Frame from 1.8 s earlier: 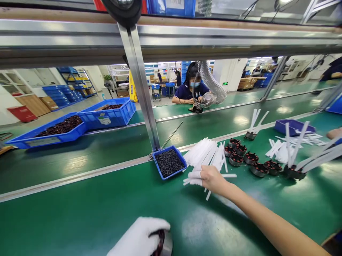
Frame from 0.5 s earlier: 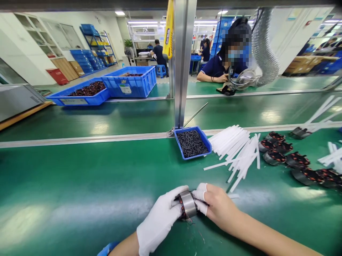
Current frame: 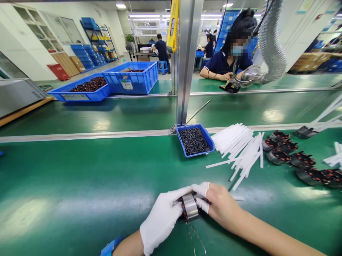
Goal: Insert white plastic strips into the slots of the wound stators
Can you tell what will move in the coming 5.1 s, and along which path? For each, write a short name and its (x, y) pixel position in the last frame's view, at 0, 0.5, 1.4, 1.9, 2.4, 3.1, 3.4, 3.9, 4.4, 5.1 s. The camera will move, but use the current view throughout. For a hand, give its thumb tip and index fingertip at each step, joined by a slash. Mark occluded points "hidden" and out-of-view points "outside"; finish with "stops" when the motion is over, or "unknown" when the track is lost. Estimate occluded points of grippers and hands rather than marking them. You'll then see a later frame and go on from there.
wound metal stator: (189, 207) (192, 212) (185, 207) (185, 199) (190, 201) (192, 211) (192, 211) (180, 197) (176, 194) (192, 202)
white plastic strip: (236, 198) (236, 204) (235, 217) (241, 210) (243, 196) (224, 198) (217, 199) (206, 201) (214, 182) (239, 193)
white plastic strip: hidden hidden (218, 164) (216, 185) (230, 187) (230, 191) (230, 189) (203, 188) (210, 174) (227, 176)
white plastic strip: hidden hidden hidden (239, 232) (239, 232) (239, 232) (239, 232) (239, 232) (232, 231) (231, 180)
left hand: (183, 210)/(196, 187) (181, 210)/(199, 200) (187, 203)/(192, 194) (185, 196)/(189, 181) (188, 200)/(191, 185) (181, 215)/(198, 196) (182, 214)/(199, 195) (177, 196)/(185, 184) (184, 193)/(182, 177) (195, 206)/(198, 186)
right hand: (196, 198)/(192, 197) (203, 205)/(196, 206) (227, 165)/(219, 162) (210, 191)/(205, 191) (198, 195)/(202, 205) (204, 202)/(196, 204) (204, 203)/(191, 199) (214, 210)/(213, 204) (232, 222)/(230, 226) (203, 199)/(198, 198)

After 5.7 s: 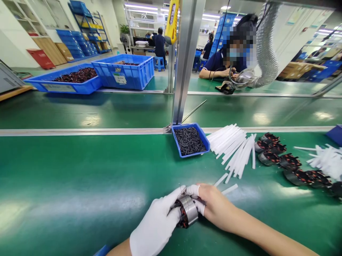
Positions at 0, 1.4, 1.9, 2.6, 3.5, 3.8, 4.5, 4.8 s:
wound metal stator: (187, 211) (184, 215) (174, 210) (166, 198) (184, 204) (179, 203) (182, 206) (182, 207)
white plastic strip: (229, 190) (224, 213) (229, 228) (211, 188) (224, 183) (229, 183) (233, 187) (238, 196)
white plastic strip: (220, 181) (222, 217) (227, 216) (206, 182) (248, 236) hidden hidden hidden
white plastic strip: hidden (214, 191) (224, 216) hidden hidden hidden hidden hidden
white plastic strip: hidden hidden (231, 171) (232, 179) (227, 185) (229, 192) (226, 189) (225, 187)
left hand: (178, 207)/(189, 188) (177, 213)/(190, 205) (183, 202)/(165, 169) (172, 188)/(175, 179) (184, 208)/(183, 183) (183, 205)/(183, 186) (180, 207)/(187, 189) (178, 206)/(188, 189)
right hand: (196, 202)/(194, 208) (238, 153)/(233, 153) (241, 159)/(233, 160) (233, 160)/(226, 160) (194, 199)/(196, 195) (189, 198)/(194, 201) (195, 197)/(197, 205) (193, 198)/(197, 205)

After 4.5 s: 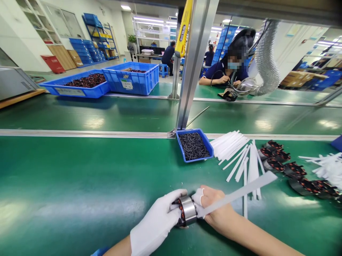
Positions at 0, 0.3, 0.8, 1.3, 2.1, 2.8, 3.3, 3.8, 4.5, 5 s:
wound metal stator: (186, 211) (186, 212) (189, 214) (189, 221) (189, 223) (180, 211) (169, 207) (177, 208) (184, 203) (187, 204)
white plastic strip: (238, 193) (244, 203) (254, 210) (261, 229) (259, 238) (203, 182) (220, 197) (221, 198) (255, 214) (258, 213)
white plastic strip: hidden hidden hidden hidden hidden (208, 191) (216, 193) (218, 187) (231, 181) (230, 180)
white plastic strip: (230, 195) (229, 193) (234, 208) (232, 203) (232, 199) (198, 174) (201, 180) (204, 178) (202, 173) (199, 173)
white plastic strip: hidden hidden hidden hidden hidden (230, 173) (217, 183) (196, 197) (236, 201) (233, 202)
left hand: (185, 211)/(191, 193) (183, 210)/(193, 194) (180, 211)/(194, 203) (179, 220)/(195, 213) (179, 220)/(194, 220) (174, 209)/(185, 193) (178, 201)/(181, 187) (184, 207)/(188, 194) (189, 216)/(184, 186) (186, 205)/(187, 186)
right hand: (199, 202)/(201, 210) (198, 203)/(202, 210) (195, 205)/(189, 206) (200, 213)/(196, 216) (201, 215)/(201, 219) (242, 172)/(233, 174) unknown

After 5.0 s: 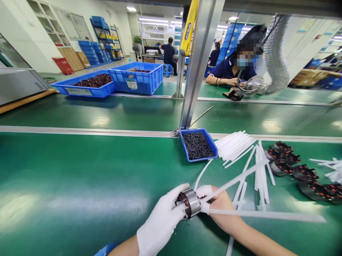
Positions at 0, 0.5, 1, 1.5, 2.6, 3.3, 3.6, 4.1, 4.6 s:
wound metal stator: (190, 203) (189, 205) (189, 208) (189, 210) (187, 216) (164, 188) (164, 191) (174, 192) (180, 198)
white plastic strip: (265, 215) (269, 222) (262, 221) (249, 236) (226, 243) (211, 191) (224, 200) (230, 196) (247, 221)
white plastic strip: (235, 181) (243, 183) (236, 178) (237, 183) (256, 214) (214, 187) (226, 189) (219, 182) (233, 195)
white plastic strip: (202, 173) (200, 173) (201, 175) (199, 176) (197, 181) (196, 167) (198, 172) (205, 173) (214, 172)
white plastic strip: (238, 203) (237, 202) (233, 198) (232, 199) (229, 195) (212, 175) (206, 181) (209, 181) (249, 211)
white plastic strip: (231, 243) (231, 243) (231, 243) (231, 243) (231, 243) (229, 203) (229, 189) (203, 187) (231, 179)
left hand: (189, 204)/(190, 185) (188, 206)/(191, 187) (186, 210)/(191, 190) (182, 211)/(193, 189) (178, 217)/(196, 201) (168, 185)/(173, 173) (169, 185)/(172, 173) (175, 192)/(178, 177) (181, 195)/(184, 181)
right hand: (194, 206)/(193, 202) (196, 204)/(190, 202) (194, 203)/(200, 213) (197, 206)/(196, 210) (198, 207)/(192, 210) unknown

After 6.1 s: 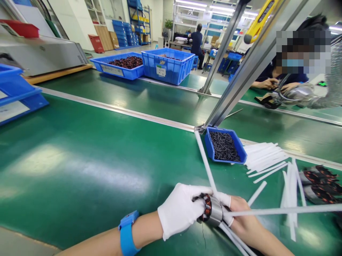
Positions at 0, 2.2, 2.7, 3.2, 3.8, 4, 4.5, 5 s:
wound metal stator: (212, 210) outside outside outside outside outside hidden hidden
wound metal stator: (320, 196) outside (281, 211) (210, 216) (208, 198) (211, 202) (211, 203) (214, 209)
white plastic strip: hidden (273, 198) (273, 198) (260, 196) (237, 201) (233, 204) hidden hidden
right hand: (217, 209)/(207, 203) outside (236, 222)/(226, 205) (257, 197)/(251, 194) (232, 205)/(229, 206) (224, 205)/(223, 204) (222, 200)/(223, 211) (222, 203)/(211, 196)

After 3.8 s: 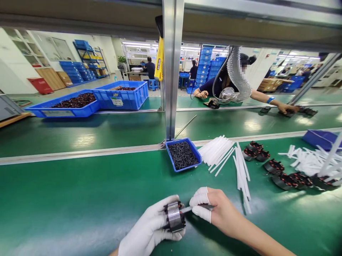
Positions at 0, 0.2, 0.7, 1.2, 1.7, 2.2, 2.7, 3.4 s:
wound metal stator: (175, 216) (180, 217) (180, 218) (181, 225) (181, 231) (181, 230) (169, 224) (174, 209)
white plastic strip: (192, 208) (195, 210) hidden hidden hidden hidden (199, 224) (191, 209)
white plastic strip: hidden hidden hidden hidden hidden (215, 164) (219, 165) (190, 202)
left hand: (177, 219)/(181, 200) (182, 215)/(182, 199) (178, 219)/(183, 201) (176, 223)/(186, 204) (174, 230)/(186, 211) (174, 229)/(188, 214) (174, 217)/(179, 202) (174, 211)/(177, 193)
right hand: (194, 212)/(192, 215) (193, 215)/(190, 215) (190, 210)/(196, 221) (191, 214)/(181, 211) (199, 222)/(190, 228) (194, 222)/(188, 228) (226, 169)/(220, 170) (196, 209)/(195, 210)

